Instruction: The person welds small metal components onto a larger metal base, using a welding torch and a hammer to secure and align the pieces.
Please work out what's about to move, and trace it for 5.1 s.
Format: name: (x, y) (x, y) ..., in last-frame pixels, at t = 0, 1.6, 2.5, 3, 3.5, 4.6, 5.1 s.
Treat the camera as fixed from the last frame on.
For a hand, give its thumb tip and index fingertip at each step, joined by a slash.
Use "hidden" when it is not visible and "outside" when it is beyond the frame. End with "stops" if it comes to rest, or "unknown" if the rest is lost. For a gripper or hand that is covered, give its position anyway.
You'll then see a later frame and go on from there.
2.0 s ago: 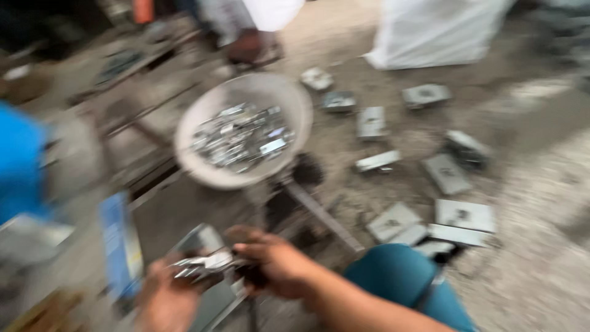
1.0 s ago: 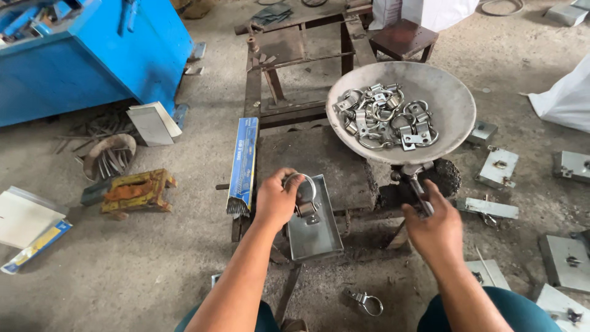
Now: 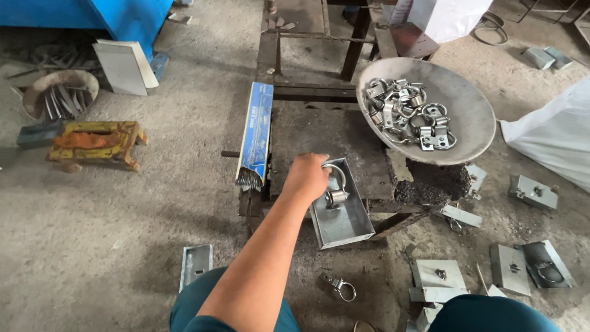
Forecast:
galvanized metal tray: (339, 205) (322, 172) (327, 165) (325, 164) (332, 159) stops
steel ring with hinged bracket: (335, 187) (313, 163) (323, 158) (323, 155) (328, 151) stops
metal-handled hammer: hidden (445, 207) (464, 213) stops
welding electrode holder with rod and cable: hidden hidden hidden hidden (550, 239) (427, 221) (416, 226)
left hand: (329, 168)/(328, 156) (317, 161)/(311, 157) (323, 154)/(325, 154) (321, 151)/(324, 150) (319, 146)/(319, 143) stops
right hand: (461, 228)/(475, 212) (422, 224)/(437, 205) unknown

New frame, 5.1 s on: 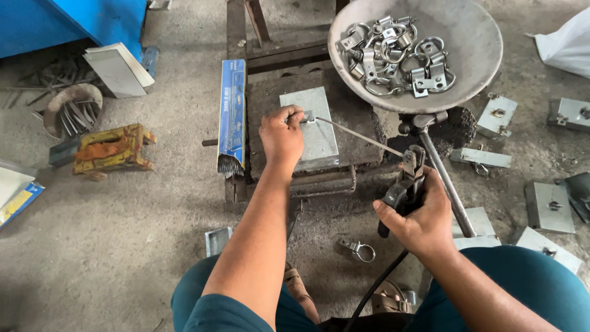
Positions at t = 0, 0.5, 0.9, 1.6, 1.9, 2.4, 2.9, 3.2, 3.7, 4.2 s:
galvanized metal tray: (310, 127) (310, 128) (309, 126) (310, 127) (311, 127) (313, 126) (313, 129) (313, 132) (289, 133) (317, 122)
steel ring with hinged bracket: (307, 118) (308, 119) (307, 118) (310, 118) (311, 118) (313, 119) (310, 120) (311, 122) (299, 141) (318, 136)
welding electrode holder with rod and cable: (404, 189) (404, 191) (402, 190) (402, 191) (400, 192) (419, 185) (426, 178) (433, 167) (444, 164) (473, 159)
left hand: (299, 114)/(298, 111) (300, 115)/(300, 112) (299, 115)/(299, 112) (296, 117)/(300, 112) (296, 117)/(301, 113) (295, 115)/(301, 109) (302, 113)/(301, 114) (306, 137)/(273, 126) (286, 154)/(265, 151) (280, 157)/(321, 142)
right hand: (379, 204)/(406, 171) (379, 205)/(405, 174) (378, 206)/(404, 176) (377, 207)/(400, 173) (377, 207)/(400, 172) (389, 198)/(419, 165) (396, 188)/(424, 159) (406, 174)/(433, 149) (421, 165)/(447, 143) (456, 157)/(477, 136)

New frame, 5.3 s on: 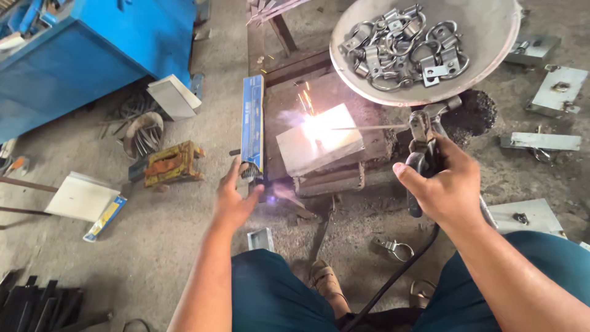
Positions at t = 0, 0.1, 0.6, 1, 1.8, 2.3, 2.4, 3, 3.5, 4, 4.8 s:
galvanized metal tray: (320, 139) (320, 139) (320, 139) (320, 139) (320, 139) (320, 139) (320, 139) (320, 139) (320, 139) (320, 139) (401, 215)
steel ring with hinged bracket: hidden hidden hidden hidden (329, 137) (329, 137) (329, 137) (329, 137) (329, 137) (329, 137) (412, 209)
welding electrode holder with rod and cable: (420, 159) (421, 158) (412, 161) (410, 161) (332, 245) (320, 243) (316, 244) (317, 244) (322, 235) outside hidden
left hand: (263, 190)/(237, 155) (253, 195)/(229, 166) (239, 196)/(224, 180) (243, 197)/(230, 181) (331, 268)/(327, 247) (330, 266)/(329, 243) (329, 266)/(328, 243) (328, 265)/(327, 246) (325, 263)/(325, 240) (309, 180)/(271, 127) (390, 250)/(436, 167)
right hand: (400, 166)/(416, 148) (401, 166)/(416, 148) (393, 168)/(406, 160) (392, 169)/(403, 152) (321, 264)/(329, 207) (314, 261)/(311, 211) (312, 261)/(308, 214) (311, 262)/(309, 212) (313, 243)/(316, 199) outside outside

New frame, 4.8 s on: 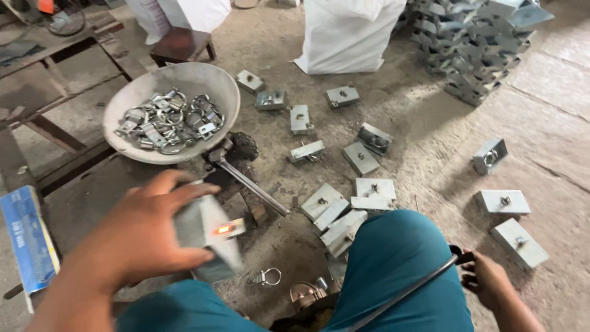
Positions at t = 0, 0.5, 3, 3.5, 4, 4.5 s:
galvanized metal tray: (207, 232) (357, 204) hidden hidden hidden hidden
galvanized metal tray: hidden hidden outside outside (148, 255) (153, 264)
left hand: (205, 261)/(213, 189) (369, 214)/(367, 176) outside outside (160, 244)/(150, 255) (174, 170)/(164, 179)
right hand: (466, 250)/(459, 259) (537, 285)/(530, 282) unknown

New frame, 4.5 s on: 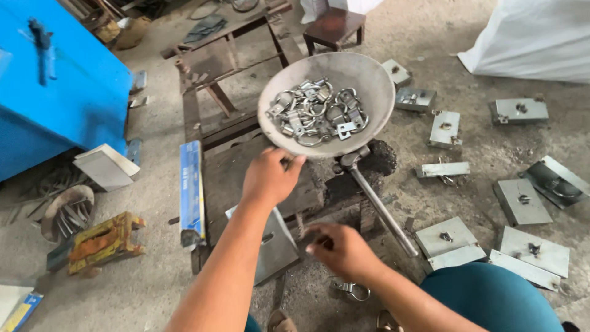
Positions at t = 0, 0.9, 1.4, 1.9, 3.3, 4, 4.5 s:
steel ring with hinged bracket: hidden (315, 149) (255, 269) (273, 262) (276, 256) (284, 247) (388, 159)
left hand: (304, 161)/(291, 165) (317, 159)/(309, 143) (240, 242)/(249, 241) (229, 238)/(247, 231) (251, 236)/(259, 238) (261, 223)/(268, 222) (241, 216)/(253, 212)
right hand: (313, 248)/(310, 232) (338, 216)/(338, 205) (306, 265)/(287, 246) (297, 270)/(291, 239) (301, 271)/(302, 283) (304, 270)/(309, 282) (348, 199)/(352, 178)

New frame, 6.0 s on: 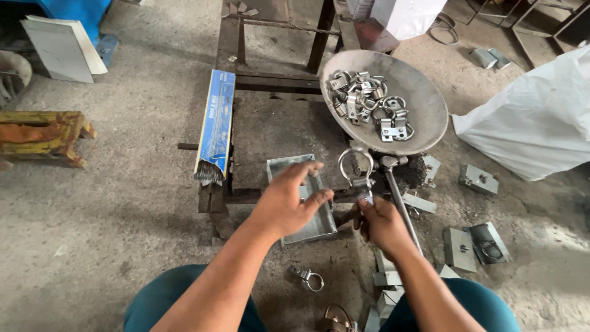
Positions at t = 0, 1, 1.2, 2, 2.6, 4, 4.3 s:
metal-handled hammer: (400, 203) (400, 203) (400, 203) (400, 203) (400, 203) (320, 197) (307, 200)
steel ring with hinged bracket: (360, 175) (327, 205) (333, 218) (326, 200) (350, 198) (248, 169) (246, 166)
left hand: (332, 191)/(320, 168) (323, 166)/(327, 180) (335, 173)/(338, 188) (314, 165)/(315, 176) (333, 187)/(332, 199) (232, 167)/(228, 169) (233, 163)/(229, 166)
right hand: (363, 199)/(358, 214) (333, 238)/(336, 247) (335, 244)/(336, 246) (337, 232)/(341, 247) (370, 211)/(368, 209) (328, 231)/(332, 201) (313, 228)/(319, 201)

